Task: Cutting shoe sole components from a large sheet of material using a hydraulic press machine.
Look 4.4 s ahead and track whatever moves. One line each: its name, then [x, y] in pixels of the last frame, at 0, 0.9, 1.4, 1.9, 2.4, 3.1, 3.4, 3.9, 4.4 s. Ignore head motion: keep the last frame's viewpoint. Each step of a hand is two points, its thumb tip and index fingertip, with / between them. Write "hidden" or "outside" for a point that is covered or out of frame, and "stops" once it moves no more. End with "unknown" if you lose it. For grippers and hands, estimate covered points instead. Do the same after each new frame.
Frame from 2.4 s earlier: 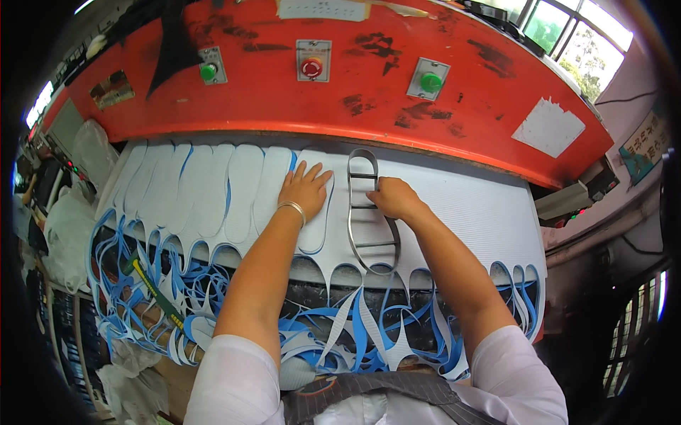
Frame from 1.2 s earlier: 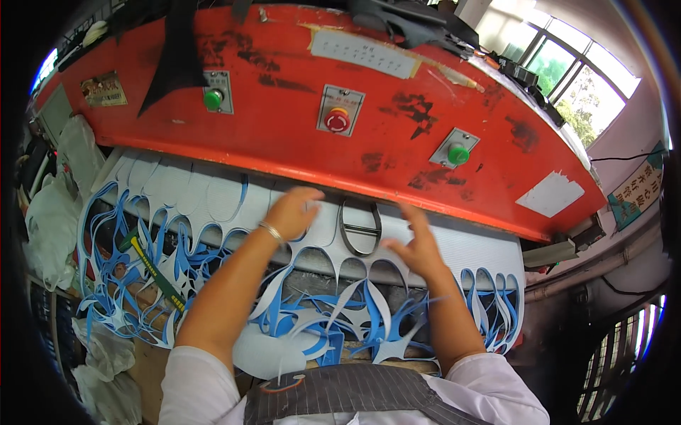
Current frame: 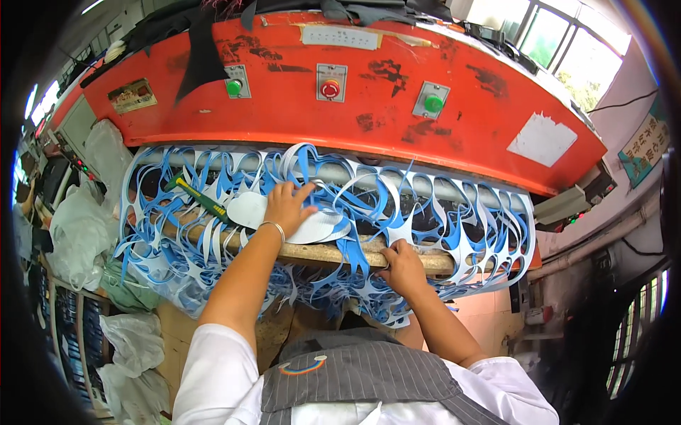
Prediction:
sole-shaped metal cutting die: hidden [357, 165] [357, 167] [385, 153] [396, 173] [388, 169] stops
large white and blue sole material sheet: [325, 175] [325, 175] [325, 175] [325, 175] [325, 175] [349, 195] [346, 198] [332, 185] [332, 185]
sliding press table with wooden handle bar: [319, 228] [334, 262] [334, 262] [334, 262] [334, 262] [346, 260] [339, 249] [323, 222] [325, 241]
left hand: [314, 209]/[310, 186] [355, 205]/[353, 196] [355, 203]/[352, 197] [365, 195]/[351, 179] [368, 155]/[369, 143] [363, 155]/[370, 145] [361, 153]/[362, 145] [223, 88]/[221, 98] [292, 280]/[290, 261]
right hand: [379, 275]/[384, 254] [364, 207]/[364, 202] [360, 168]/[343, 152] [381, 130]/[374, 123] [407, 160]/[409, 157] [385, 212]/[394, 182] [384, 211]/[394, 180] [424, 121]/[437, 122] [403, 305]/[412, 281]

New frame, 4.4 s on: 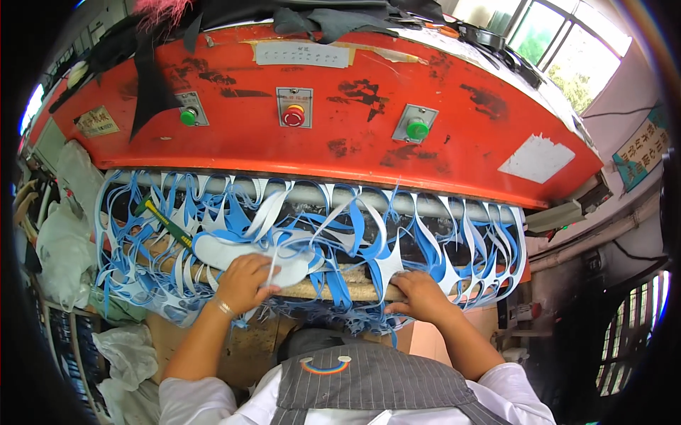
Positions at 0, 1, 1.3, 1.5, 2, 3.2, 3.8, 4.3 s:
sole-shaped metal cutting die: [369, 175] [369, 175] [377, 169] [379, 165] [382, 173] [404, 174] [402, 184] [411, 199]
large white and blue sole material sheet: [309, 197] [309, 197] [309, 197] [309, 197] [309, 197] [341, 184] [337, 209] [335, 193]
sliding press table with wooden handle bar: [309, 250] [343, 242] [343, 242] [343, 242] [343, 242] [357, 255] [343, 260] [339, 263]
left hand: [279, 289]/[276, 271] [374, 198]/[365, 185] [376, 210]/[370, 205] [379, 204]/[372, 198] [387, 204]/[380, 195] [378, 188]/[384, 177] [367, 165]/[367, 154] [198, 105]/[168, 111]
right hand: [388, 309]/[396, 285] [394, 202]/[393, 197] [386, 208]/[384, 205] [388, 206]/[385, 201] [380, 176]/[371, 169] [403, 222]/[408, 188] [407, 222]/[411, 184] [415, 147]/[431, 139]

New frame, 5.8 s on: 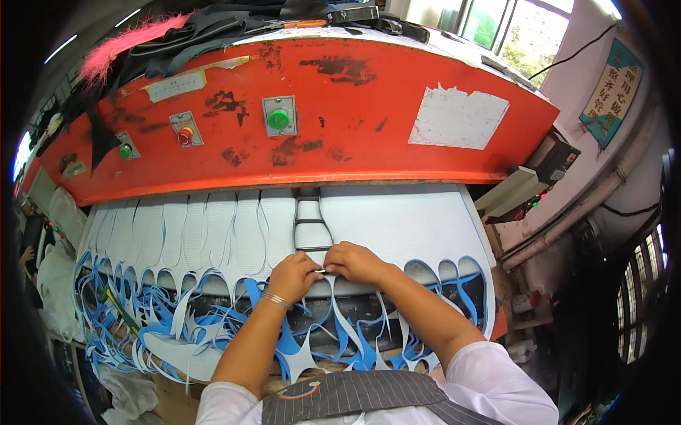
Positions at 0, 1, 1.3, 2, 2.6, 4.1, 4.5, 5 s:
sole-shaped metal cutting die: [312, 226] [319, 227] [353, 171] [348, 216] [354, 218] [354, 218] [355, 185] [331, 198]
sliding press table with wooden handle bar: [282, 317] [282, 317] [282, 317] [282, 317] [282, 317] [307, 303] [333, 297] [333, 297]
left hand: [319, 271]/[315, 265] [329, 276]/[300, 245] [337, 259]/[313, 249] [321, 204]/[323, 190] [312, 213]/[311, 207] [376, 354]/[362, 346] [358, 243]/[350, 232] [327, 250]/[320, 244]
right hand: [331, 271]/[328, 266] [304, 223]/[300, 222] [355, 158]/[352, 159] [354, 275]/[357, 232] [360, 271]/[368, 227] [400, 359]/[397, 335] [366, 232]/[359, 217] [342, 244]/[336, 235]

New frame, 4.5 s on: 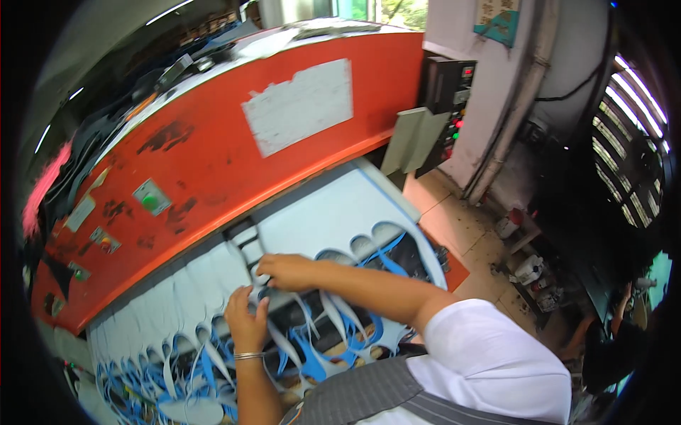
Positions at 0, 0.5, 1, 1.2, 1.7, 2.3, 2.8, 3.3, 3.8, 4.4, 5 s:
sole-shaped metal cutting die: [248, 248] [244, 259] [245, 266] [258, 259] [300, 253] [291, 258] [292, 257] [292, 257] [292, 257] [292, 257] [284, 254]
large white and blue sole material sheet: [229, 282] [229, 282] [229, 282] [229, 282] [229, 282] [240, 296] [221, 330] stops
sliding press table with wooden handle bar: [277, 340] [277, 340] [277, 340] [277, 340] [277, 340] [286, 363] [260, 377] [260, 377] [251, 371] [263, 345] [271, 355]
left hand: [266, 300]/[256, 294] [261, 305]/[253, 302] [261, 302]/[251, 294] [282, 300]/[254, 282] [272, 266]/[267, 252] [283, 286]/[282, 270] [204, 276]/[199, 267] [105, 318]/[95, 317] [306, 402]/[304, 397] [320, 370]/[307, 383] [310, 287]/[298, 286]
right hand: [270, 287]/[259, 276] [267, 297]/[259, 292] [242, 272]/[239, 274] [256, 267]/[254, 263] [284, 242]/[291, 236] [322, 300]/[308, 266] [302, 300]/[286, 265] [173, 266]/[176, 249] [346, 402]/[330, 377] [343, 369]/[331, 349] [312, 286]/[311, 281]

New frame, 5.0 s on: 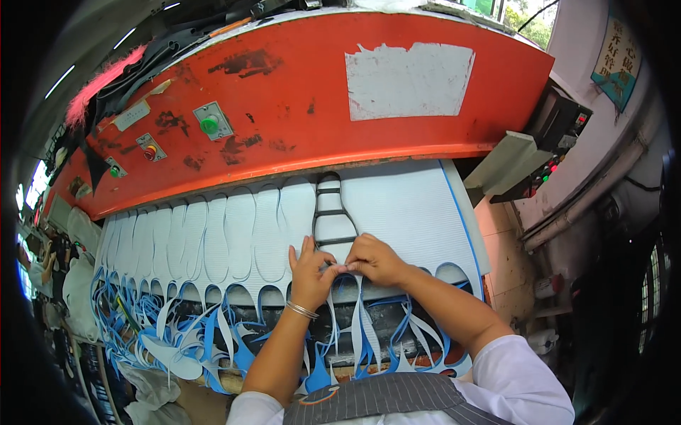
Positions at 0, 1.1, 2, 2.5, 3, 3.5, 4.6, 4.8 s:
sole-shaped metal cutting die: [333, 220] [369, 184] [360, 217] [355, 226] [332, 241] hidden [371, 191] [373, 190]
large white and blue sole material sheet: [261, 239] [261, 239] [282, 240] [257, 254] [268, 246] stops
sliding press table with wooden handle bar: [266, 324] [266, 324] [309, 331] [298, 329] [274, 320] stops
left hand: [345, 268]/[332, 261] [355, 275]/[323, 252] [335, 207]/[338, 192] [325, 217]/[326, 208] [104, 224]/[86, 229] [221, 322]/[219, 319] [376, 251]/[367, 238] [378, 250]/[368, 243]
right hand: [348, 268]/[350, 262] [366, 162]/[360, 156] [374, 272]/[375, 231] [377, 273]/[373, 224] [195, 220]/[207, 194] [313, 327]/[332, 309] [380, 240]/[377, 228] [384, 246]/[384, 239]

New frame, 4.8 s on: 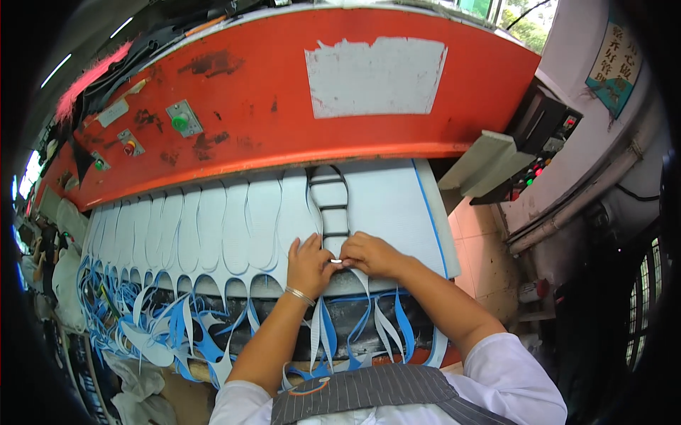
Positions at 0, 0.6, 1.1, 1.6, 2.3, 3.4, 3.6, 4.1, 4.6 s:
sole-shaped metal cutting die: [331, 212] [331, 196] [329, 199] [331, 212] [350, 197] [370, 218] [366, 216] [338, 226] hidden
large white and blue sole material sheet: [250, 234] [250, 234] [250, 234] [250, 234] [250, 234] [273, 229] [264, 229] [248, 245] [248, 245]
sliding press table with wooden handle bar: [261, 324] [261, 324] [261, 324] [261, 324] [261, 324] [283, 322] [270, 322] [197, 311] [197, 311]
left hand: [340, 267]/[331, 259] [341, 259]/[332, 252] [330, 250]/[318, 240] [342, 263]/[319, 238] [346, 273]/[328, 247] [347, 250]/[351, 230] [343, 246]/[347, 224] [129, 205]/[125, 199] [99, 223]/[95, 212]
right hand: [345, 264]/[345, 257] [345, 254]/[345, 252] [314, 209]/[310, 208] [327, 213]/[313, 208] [347, 177]/[342, 171] [383, 275]/[388, 237] [379, 270]/[383, 232] [250, 251]/[255, 213] [183, 236]/[194, 221]

